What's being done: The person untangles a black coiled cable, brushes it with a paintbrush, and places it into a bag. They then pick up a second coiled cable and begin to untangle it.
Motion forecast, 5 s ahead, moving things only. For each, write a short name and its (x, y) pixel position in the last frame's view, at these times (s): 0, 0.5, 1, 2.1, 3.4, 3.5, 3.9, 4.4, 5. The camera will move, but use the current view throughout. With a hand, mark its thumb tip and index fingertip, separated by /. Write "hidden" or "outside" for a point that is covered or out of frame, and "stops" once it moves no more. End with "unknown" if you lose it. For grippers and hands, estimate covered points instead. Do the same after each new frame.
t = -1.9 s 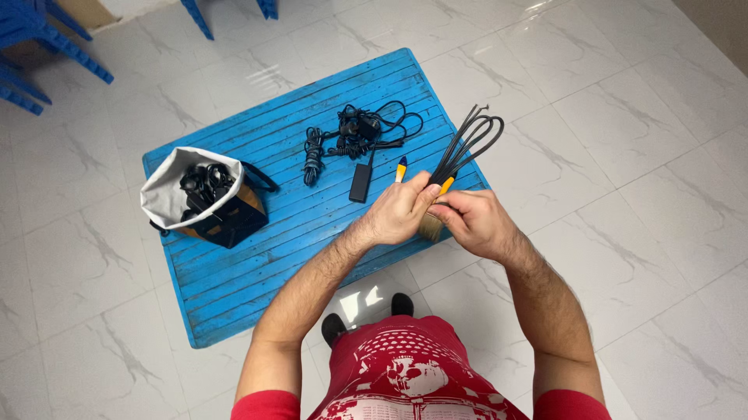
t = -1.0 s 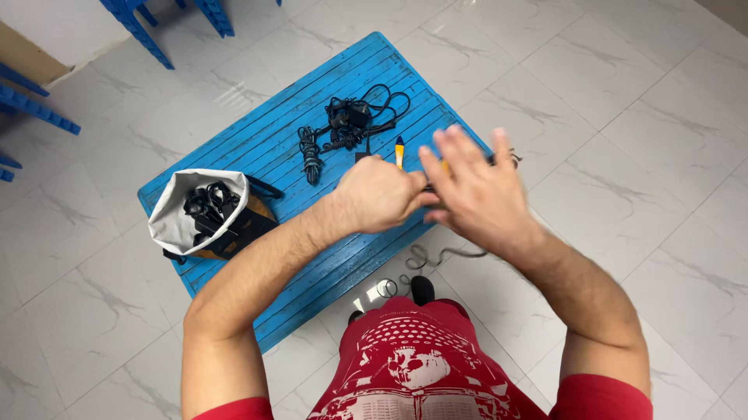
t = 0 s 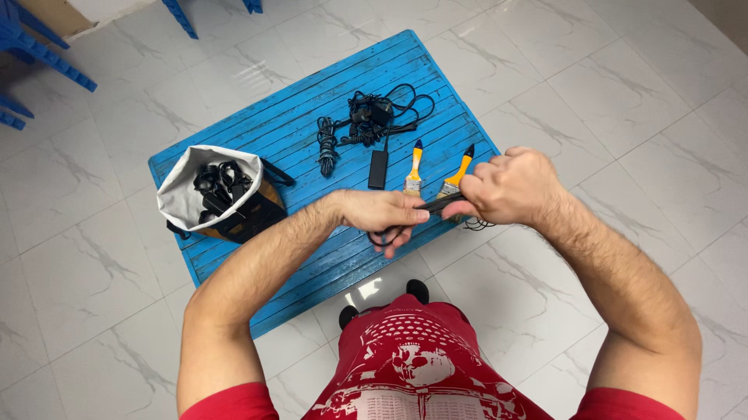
black cable: (437, 204) (431, 199) (416, 183) (444, 192) (439, 193) (437, 191) (442, 185) (463, 158) (464, 156)
left hand: (423, 211)/(410, 224) (420, 206)/(389, 188) (386, 150)/(364, 155) (466, 197)/(465, 198) (454, 203)/(433, 218) (452, 201)/(434, 214) (454, 201)/(441, 212) (435, 191)/(438, 205) (439, 200)/(423, 217)
right hand: (448, 217)/(491, 196) (453, 217)/(479, 206) (438, 212)/(448, 224) (485, 162)/(496, 115) (468, 185)/(460, 132) (471, 182)/(457, 131) (489, 152)/(467, 136) (529, 103)/(510, 105) (524, 102)/(503, 103)

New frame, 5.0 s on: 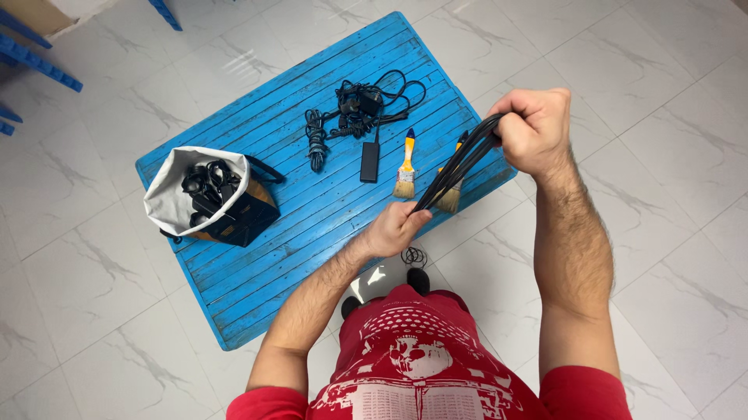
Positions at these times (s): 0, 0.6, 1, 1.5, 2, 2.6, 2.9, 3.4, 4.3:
black cable: (453, 169) (435, 212) (370, 128) (413, 150) (452, 207) (430, 200) (419, 203) (427, 179) (401, 192)
left hand: (430, 213)/(416, 229) (418, 233)/(397, 248) (371, 159)/(387, 190) (390, 175)/(378, 184) (429, 223)/(405, 203) (404, 189)/(395, 190) (390, 191)/(381, 191) (375, 177)/(352, 92) (340, 107)/(369, 150)
right hand: (511, 116)/(490, 117) (444, 175)/(495, 184) (442, 180)/(441, 135) (473, 218)/(470, 208) (497, 181)/(512, 166) (437, 214)/(444, 218) (437, 214)/(454, 224) (430, 199)/(430, 209) (406, 214)/(410, 229)

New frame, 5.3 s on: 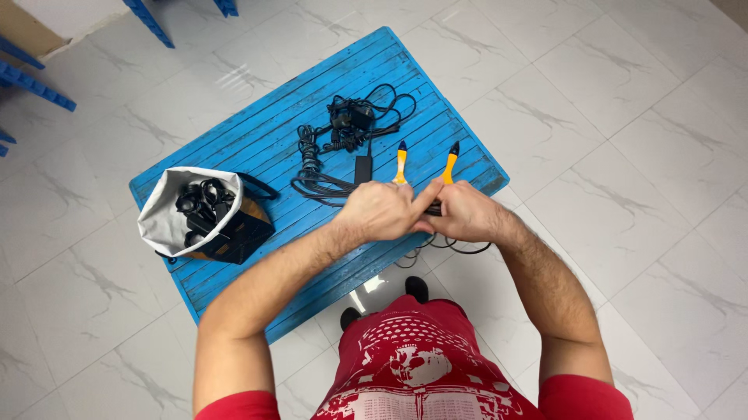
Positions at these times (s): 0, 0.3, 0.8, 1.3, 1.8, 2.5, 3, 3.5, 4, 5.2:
black cable: (374, 196) (341, 187) (403, 178) (413, 171) (367, 153) (389, 193) (387, 196) (375, 201) (363, 204) (368, 242)
left hand: (430, 228)/(433, 181) (395, 195)/(367, 183) (416, 183)/(409, 180) (444, 165)/(424, 171) (339, 115)/(354, 135) (383, 169)/(389, 194) (345, 153)/(367, 157) (296, 161)/(339, 159) (273, 150)/(301, 186) (401, 251)/(412, 214)
right hand: (420, 227)/(436, 219) (456, 204)/(461, 201) (487, 158)/(472, 166) (432, 166)/(417, 187) (429, 185)/(424, 201) (415, 239)/(421, 191) (398, 214)/(413, 224) (392, 220)/(412, 236) (392, 214)/(402, 240) (397, 244)/(408, 250)

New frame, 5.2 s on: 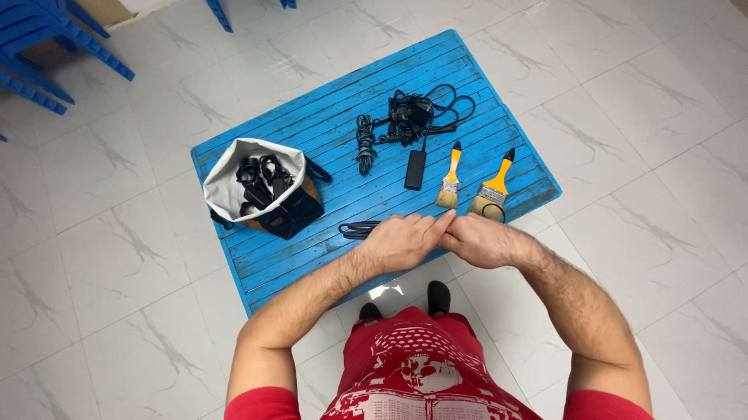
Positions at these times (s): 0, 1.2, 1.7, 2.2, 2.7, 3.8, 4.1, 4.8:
black cable: (403, 231) (403, 188) (432, 208) (405, 148) (433, 199) (454, 236) (460, 245) (462, 255)
left hand: (435, 243)/(451, 208) (419, 180)/(414, 179) (462, 220)/(456, 195) (429, 139)/(427, 113) (457, 197)/(456, 175) (475, 249)/(450, 237) (476, 266)/(451, 253) (484, 278)/(463, 256)
right hand: (433, 236)/(442, 244) (524, 193)/(535, 195) (461, 187)/(469, 193) (455, 217)/(472, 231) (496, 164)/(513, 158) (501, 181)/(492, 171) (488, 238)/(483, 231) (486, 239)/(484, 247)

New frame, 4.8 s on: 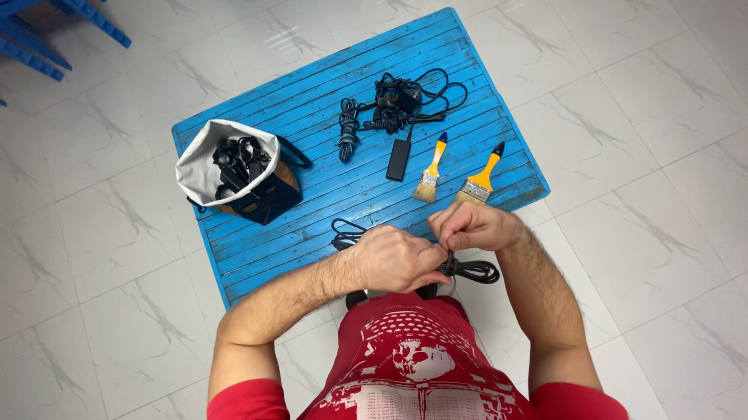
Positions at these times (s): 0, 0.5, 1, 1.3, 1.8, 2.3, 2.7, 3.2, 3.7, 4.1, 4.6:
black cable: (427, 261) (390, 177) (372, 144) (354, 154) (420, 246) (425, 251) (407, 203) (411, 191) (401, 222) (439, 263) (421, 221)
left hand: (445, 287)/(426, 262) (399, 183)/(393, 162) (380, 151)/(383, 125) (361, 153)/(369, 123) (434, 263)/(431, 246) (430, 264)/(439, 254) (418, 212)/(418, 185) (417, 200)/(424, 174) (427, 228)/(421, 209) (451, 271)/(446, 275) (425, 198)/(424, 231)
right hand: (451, 246)/(452, 253) (415, 211)/(408, 205) (422, 228)/(417, 249) (429, 231)/(438, 232) (479, 157)/(487, 157) (445, 221)/(436, 212) (427, 231)/(431, 229) (437, 218)/(434, 229) (443, 235)/(451, 235) (460, 244)/(440, 229) (436, 218)/(432, 201)

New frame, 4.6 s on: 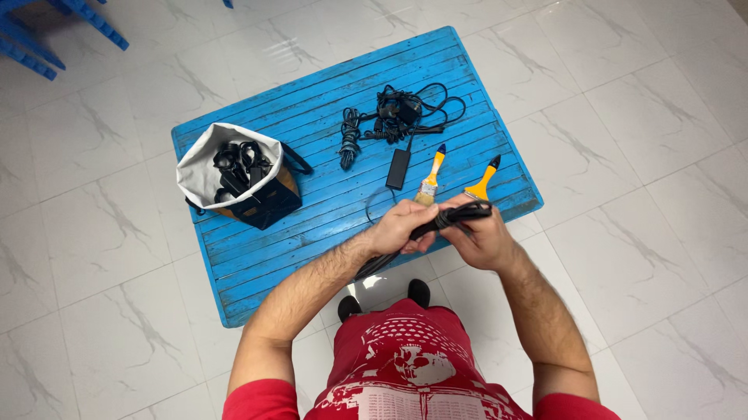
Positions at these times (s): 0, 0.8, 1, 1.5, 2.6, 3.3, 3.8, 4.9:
black cable: (427, 229) (351, 151) (349, 144) (391, 184) (416, 254) (439, 294) (414, 228) (405, 248)
left hand: (432, 206)/(429, 239) (358, 161)/(359, 147) (352, 151)/(346, 133) (388, 190)/(401, 165) (417, 265)/(408, 251) (443, 297)/(429, 309) (417, 241)/(414, 211) (405, 261)/(400, 243)
right hand: (442, 226)/(439, 209) (449, 210)/(445, 199) (443, 240)/(446, 241) (474, 209)/(460, 223) (436, 212)/(455, 204) (447, 237)/(479, 211) (433, 253)/(424, 259) (409, 235)/(407, 242)

